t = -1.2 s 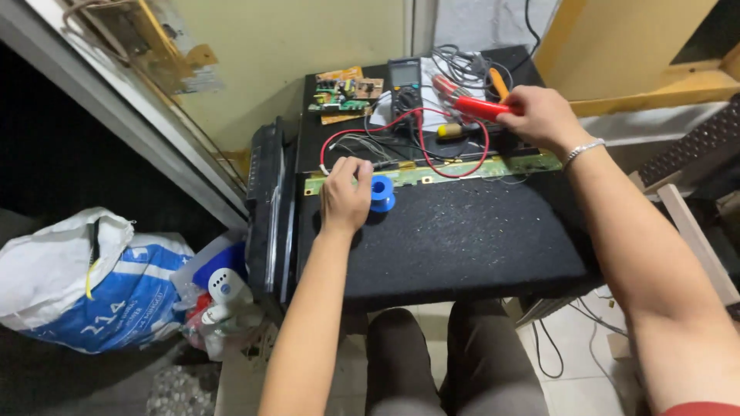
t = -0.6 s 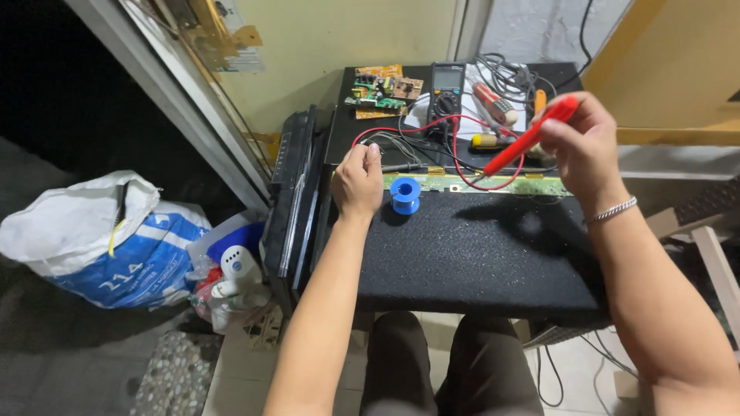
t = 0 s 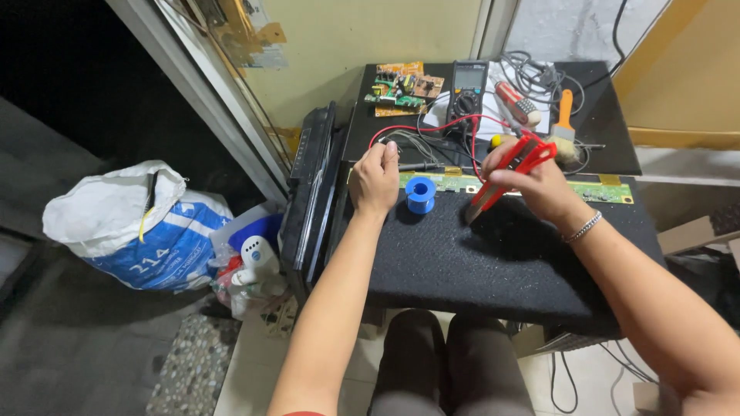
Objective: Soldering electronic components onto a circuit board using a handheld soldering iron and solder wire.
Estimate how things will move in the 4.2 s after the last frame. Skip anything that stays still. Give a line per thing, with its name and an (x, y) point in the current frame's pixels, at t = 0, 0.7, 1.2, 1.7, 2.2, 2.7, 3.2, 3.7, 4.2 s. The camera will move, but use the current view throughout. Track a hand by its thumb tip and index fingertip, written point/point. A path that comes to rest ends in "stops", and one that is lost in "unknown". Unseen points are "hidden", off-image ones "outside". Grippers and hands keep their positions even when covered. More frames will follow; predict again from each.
red utility knife: (510, 173) (499, 166) (493, 168) (495, 169) (492, 170) (496, 171) (487, 151) (488, 152) (493, 145)
blue solder wire spool: (420, 194) (420, 194) (420, 194) (420, 194) (420, 194) (420, 194) (415, 195) (402, 193) (406, 189)
left hand: (391, 145)/(392, 160) (386, 149)/(381, 152) (384, 150)/(380, 154) (385, 152)/(382, 156) (386, 153)/(383, 158) (406, 154)/(401, 160) (415, 174)/(402, 184) (404, 169)/(400, 183) (403, 168)/(400, 182)
right hand: (487, 179)/(487, 167) (449, 182)/(449, 170) (446, 175)/(442, 167) (446, 177)/(443, 168) (444, 177)/(445, 168) (447, 178)/(447, 170) (449, 175)/(448, 169) stops

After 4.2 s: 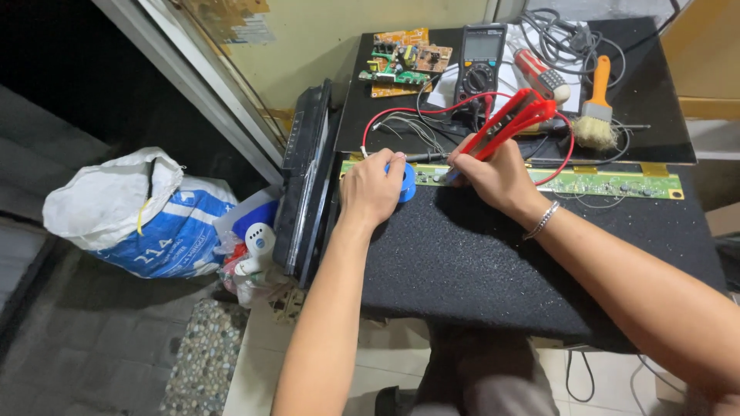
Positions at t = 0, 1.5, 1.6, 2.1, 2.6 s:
red utility knife: (505, 127) (489, 163) (493, 163) (487, 162) (495, 161)
blue solder wire spool: (404, 181) (404, 181) (403, 181) (401, 182) (374, 165)
left hand: (399, 157)/(397, 173) (394, 156)/(393, 174) (395, 157)/(393, 174) (390, 156)/(391, 172) (350, 144)/(362, 161)
right hand: (456, 161)/(449, 162) (429, 170)/(427, 159) (432, 167)/(428, 153) (426, 170)/(423, 158) (433, 161)/(433, 150)

